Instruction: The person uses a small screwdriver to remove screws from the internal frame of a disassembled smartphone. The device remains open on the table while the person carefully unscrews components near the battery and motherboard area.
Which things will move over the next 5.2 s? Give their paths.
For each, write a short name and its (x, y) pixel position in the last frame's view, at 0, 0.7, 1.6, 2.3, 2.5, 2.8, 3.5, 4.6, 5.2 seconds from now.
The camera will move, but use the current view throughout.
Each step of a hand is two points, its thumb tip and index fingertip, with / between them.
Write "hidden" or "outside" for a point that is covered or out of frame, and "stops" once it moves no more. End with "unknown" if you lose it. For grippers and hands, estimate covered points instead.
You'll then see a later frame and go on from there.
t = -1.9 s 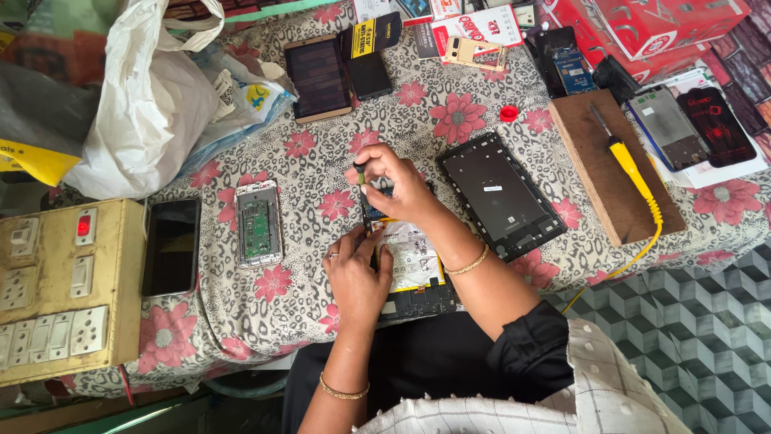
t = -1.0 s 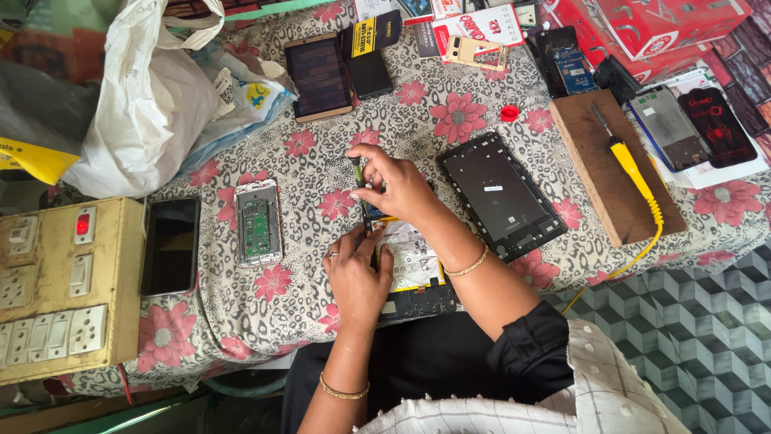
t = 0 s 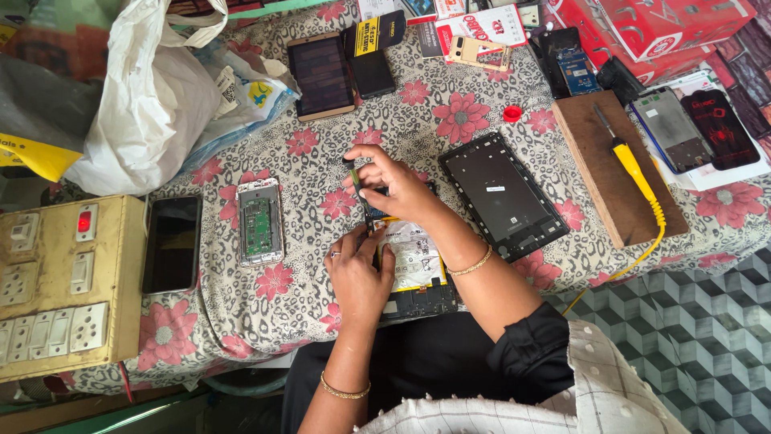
small black and green screwdriver: (360, 193) (372, 179) (366, 185) (413, 145) (524, 142) (555, 149) (560, 162) (552, 159) (552, 159)
left hand: (386, 247)/(380, 229) (387, 248)/(380, 228) (387, 247)/(380, 229) (388, 250)/(381, 230) (388, 251)/(381, 231) (388, 251)/(382, 234) (389, 251)/(384, 246) stops
right hand: (359, 195)/(347, 156) (361, 177)/(371, 140) (357, 186)/(363, 152) (415, 146)/(440, 116) (536, 136)/(577, 123) (563, 143)/(608, 122) (562, 161)/(603, 149) (554, 157)/(592, 143) (560, 157)/(600, 144)

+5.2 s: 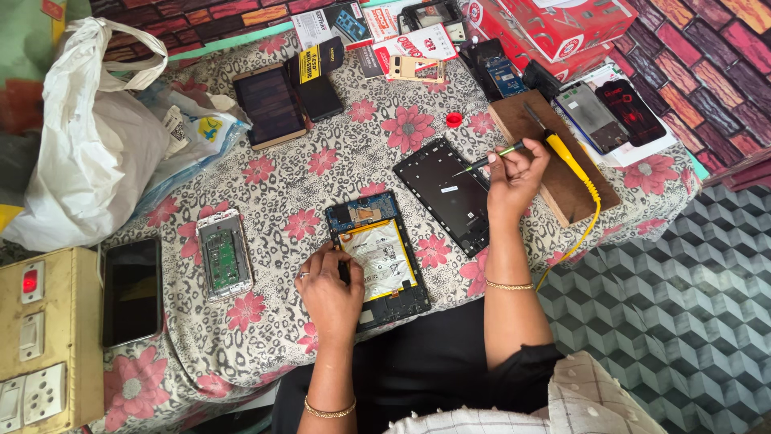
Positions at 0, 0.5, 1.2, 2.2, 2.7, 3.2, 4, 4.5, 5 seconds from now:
small black and green screwdriver: (488, 159) (485, 160) (418, 176) (403, 188) (402, 189) (403, 189) (403, 190) stops
left hand: (352, 264)/(347, 259) (352, 264)/(343, 255) (348, 264)/(330, 236) (346, 262)/(332, 242) (347, 263)/(333, 241) (347, 263)/(333, 241) (367, 238)/(353, 216) (379, 236)/(375, 226) (375, 233)/(374, 231)
right hand: (494, 156)/(525, 141) (490, 154)/(522, 139) (417, 171)/(444, 146) (401, 181)/(425, 157) (401, 182)/(425, 158) (401, 182)/(425, 158) (412, 181)/(434, 158) stops

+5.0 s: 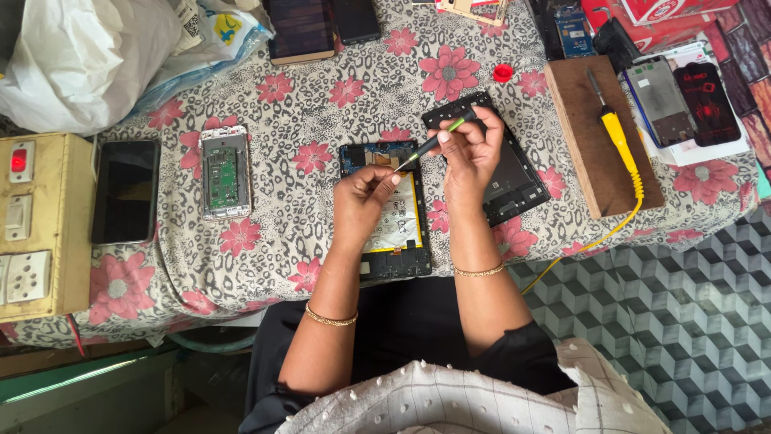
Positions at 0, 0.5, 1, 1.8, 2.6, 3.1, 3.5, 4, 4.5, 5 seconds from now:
small black and green screwdriver: (432, 142) (433, 140) (433, 139) (441, 136) (428, 143) (399, 177) (400, 185) (396, 189) (409, 165) (422, 156)
left hand: (397, 179)/(396, 176) (394, 176)/(394, 173) (394, 178)/(395, 168) (391, 181)/(388, 175) (386, 180)/(382, 169) (380, 178)/(378, 168) (364, 174)/(361, 166) (356, 175)/(350, 169) (364, 179)/(360, 172) (380, 183)/(365, 179)
right hand: (444, 131)/(474, 108) (442, 133)/(470, 108) (441, 132)/(468, 108) (451, 131)/(478, 109) (439, 135)/(463, 107) (402, 177)/(391, 144) (397, 182)/(383, 150) (395, 186)/(380, 154) (410, 156)/(409, 122) (431, 145)/(438, 109)

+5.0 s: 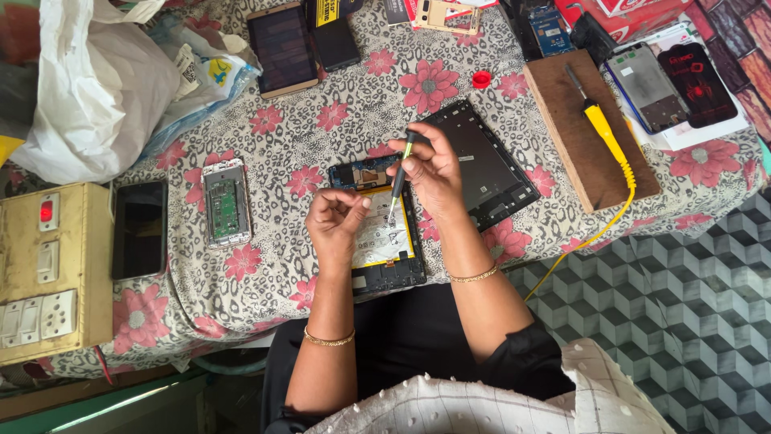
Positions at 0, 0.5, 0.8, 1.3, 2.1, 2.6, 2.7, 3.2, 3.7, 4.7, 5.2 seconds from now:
left hand: (365, 202)/(350, 199) (374, 208)/(361, 207) (377, 208)/(365, 206) (379, 209)/(368, 207) (378, 207)/(367, 204) (366, 212)/(353, 188) (350, 215)/(336, 186) (322, 208)/(298, 192) (319, 201)/(302, 189) stops
right hand: (408, 161)/(413, 126) (415, 167)/(438, 135) (407, 175)/(430, 145) (400, 177)/(420, 146) (384, 184)/(407, 140) (394, 177)/(421, 135) (401, 169)/(431, 130) (402, 161)/(426, 122) (398, 161)/(421, 122) (395, 162)/(416, 126) (389, 167)/(404, 132)

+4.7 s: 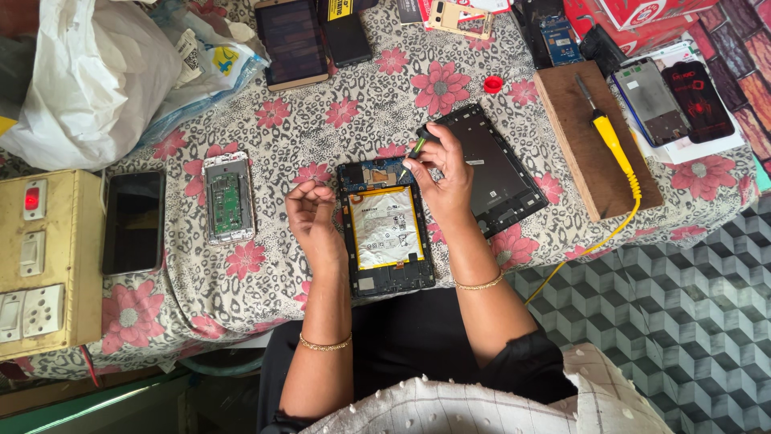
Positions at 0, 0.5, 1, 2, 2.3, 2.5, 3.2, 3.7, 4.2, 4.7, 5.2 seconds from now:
right hand: (406, 161)/(431, 125) (400, 165)/(419, 130) (398, 169)/(418, 134) (399, 171)/(413, 133) (395, 169)/(415, 131) (397, 168)/(412, 131) (398, 172)/(409, 141) (402, 172)/(415, 140) (401, 170)/(417, 139) (398, 172)/(416, 139) (411, 164)/(444, 130)

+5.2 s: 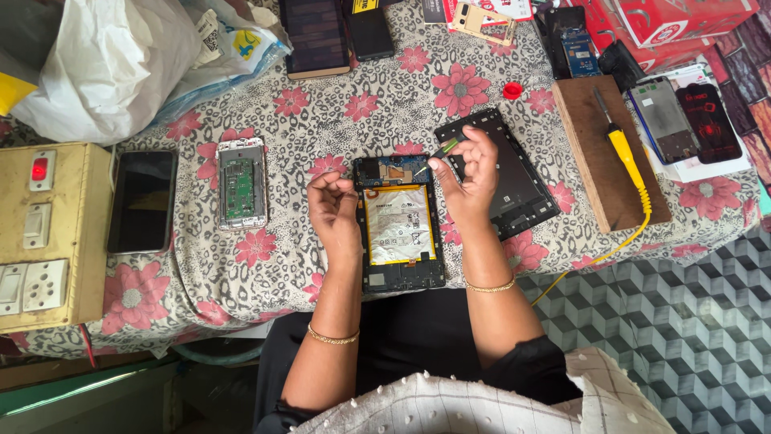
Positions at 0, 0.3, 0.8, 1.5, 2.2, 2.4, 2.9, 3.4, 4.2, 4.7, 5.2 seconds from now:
small black and green screwdriver: (440, 154) (443, 151) (436, 146) (430, 145) (432, 147) (431, 148) (430, 152) (425, 158) (432, 158) (431, 159) (417, 167)
left hand: (350, 194)/(338, 176) (340, 194)/(327, 183) (329, 200)/(320, 201) (331, 199)/(321, 198) (327, 199)/(319, 201) (325, 200)/(316, 201) (297, 193)/(293, 188) (325, 201)/(323, 191) (335, 205)/(335, 194) (337, 205)/(339, 195) (401, 220)/(385, 198)
right hand: (429, 161)/(467, 129) (438, 156)/(482, 128) (437, 149)/(481, 122) (430, 148)/(472, 121) (431, 151)/(473, 124) (431, 152)/(472, 125) (431, 156)/(471, 124) (425, 161)/(462, 127) (428, 163)/(460, 125) (426, 162)/(460, 126) (414, 171)/(449, 130)

